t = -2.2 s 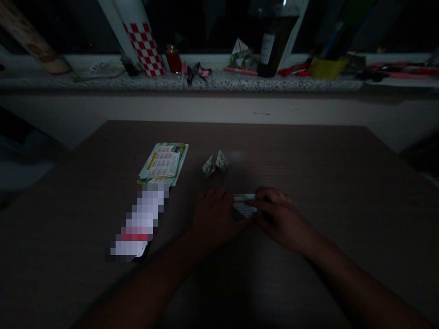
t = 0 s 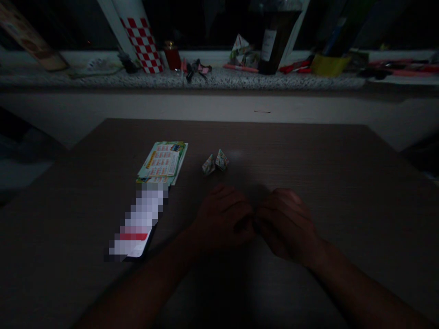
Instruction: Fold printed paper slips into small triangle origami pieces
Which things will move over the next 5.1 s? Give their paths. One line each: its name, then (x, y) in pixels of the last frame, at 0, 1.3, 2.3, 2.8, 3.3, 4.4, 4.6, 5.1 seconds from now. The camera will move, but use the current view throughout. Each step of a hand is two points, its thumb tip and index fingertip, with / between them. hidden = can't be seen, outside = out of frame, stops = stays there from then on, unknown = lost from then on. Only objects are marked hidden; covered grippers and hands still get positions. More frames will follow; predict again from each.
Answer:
folded printed paper slip: hidden (258, 214) (245, 210) (244, 216) (242, 216) stops
left hand: (250, 217)/(248, 220) (251, 218)/(252, 218) (240, 199)/(240, 201) (240, 205)/(242, 204) (239, 226)/(243, 217) (231, 230)/(239, 219) (229, 228)/(238, 219) (229, 223)/(236, 222)
right hand: (260, 221)/(254, 221) (266, 219)/(266, 218) (267, 214)/(271, 218) (254, 226)/(240, 212) (252, 229)/(240, 214) stops

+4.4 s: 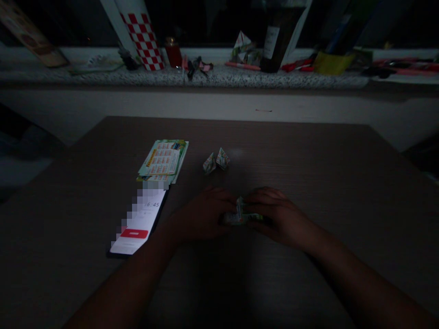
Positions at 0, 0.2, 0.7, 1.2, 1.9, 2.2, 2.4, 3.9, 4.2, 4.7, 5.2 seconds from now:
folded printed paper slip: (241, 214) (240, 214) (240, 213) (240, 213) (241, 214) (241, 214) (241, 215) (239, 214) (239, 214) (240, 212) (251, 198)
left hand: (232, 228)/(240, 218) (230, 226)/(239, 218) (230, 222)/(237, 221) (231, 224)/(237, 219) (240, 225)/(240, 216) (240, 225)/(241, 215) (240, 225)/(241, 216) (223, 224)/(236, 214) (228, 225)/(237, 214) (233, 218)/(240, 211) (231, 194)/(232, 186)
right hand: (251, 225)/(241, 214) (251, 225)/(241, 214) (251, 226)/(241, 212) (251, 226)/(242, 214) (250, 225)/(241, 214) (250, 225)/(242, 214) (250, 225)/(242, 214) (252, 223)/(240, 212) (251, 225)/(241, 213) (245, 223)/(240, 212) (264, 199)/(260, 199)

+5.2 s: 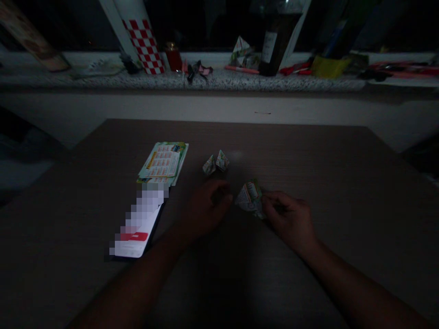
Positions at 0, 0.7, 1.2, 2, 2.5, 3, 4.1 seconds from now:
folded printed paper slip: (250, 200) (242, 215) (239, 215) (243, 213) (248, 218) hidden (241, 207)
left hand: (231, 196)/(232, 188) (239, 204)/(244, 199) (232, 214)/(237, 214) (242, 214)/(241, 203) (243, 209)/(239, 208) (246, 212)/(245, 213) (224, 199)/(223, 196)
right hand: (263, 201)/(259, 201) (252, 227)/(244, 214) (249, 230)/(238, 217) (247, 214)/(241, 201) (251, 207)/(248, 204) (253, 214)/(249, 213) (259, 218)/(259, 219)

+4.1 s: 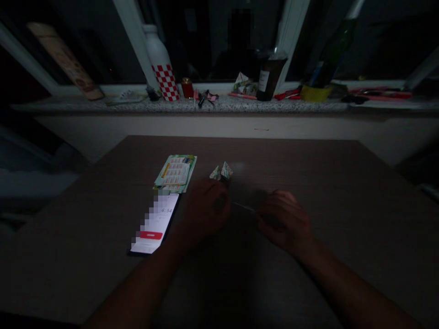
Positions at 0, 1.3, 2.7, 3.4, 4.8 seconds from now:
folded printed paper slip: (244, 207) (241, 218) stops
left hand: (229, 201)/(229, 199) (236, 213)/(243, 210) (232, 220)/(231, 222) (237, 219)/(233, 218) (238, 216)/(234, 217)
right hand: (259, 217)/(259, 217) (251, 225)/(240, 215) (248, 221)/(244, 218) (248, 219)/(244, 217) (245, 220)/(244, 217)

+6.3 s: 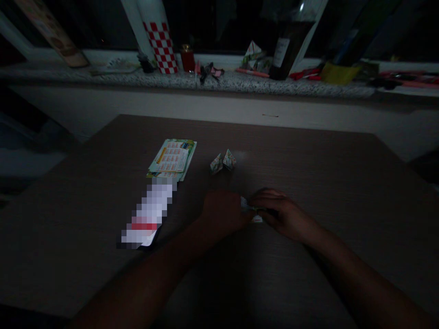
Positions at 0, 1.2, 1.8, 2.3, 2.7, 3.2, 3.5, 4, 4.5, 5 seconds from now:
folded printed paper slip: (250, 211) (245, 209) (246, 206) (247, 207) (247, 207) (249, 208) (249, 209) (250, 213) (248, 209) (257, 203)
left hand: (257, 213)/(235, 208) (244, 213)/(241, 196) (249, 209)/(249, 195) (251, 205)/(250, 204) (251, 204)/(249, 204) (252, 205)/(251, 205) (253, 207)/(253, 207) (255, 210)/(253, 210) (251, 206)/(250, 205) (255, 207)/(252, 203)
right hand: (259, 213)/(248, 209) (261, 213)/(246, 196) (257, 209)/(254, 191) (262, 205)/(265, 192) (263, 205)/(259, 198) (264, 205)/(261, 209) (264, 205)/(266, 217) (264, 207)/(276, 228) (284, 195)/(280, 226) (267, 201)/(267, 208)

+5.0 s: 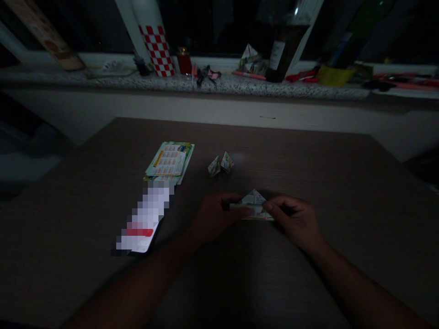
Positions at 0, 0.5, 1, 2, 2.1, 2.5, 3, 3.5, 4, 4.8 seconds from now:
left hand: (252, 211)/(250, 207) (248, 207)/(244, 201) (245, 205)/(248, 203) (247, 205)/(241, 218) (247, 205)/(239, 220) (248, 205)/(235, 221) (249, 208)/(239, 225) (247, 205)/(240, 220) (245, 205)/(241, 215) (241, 212)/(244, 214)
right hand: (265, 205)/(265, 212) (258, 211)/(256, 211) (261, 208)/(259, 206) (258, 213)/(255, 210) (259, 213)/(256, 212) (259, 213)/(256, 211) (258, 212)/(255, 211) (263, 210)/(260, 194) (265, 207)/(263, 192) (265, 204)/(260, 201)

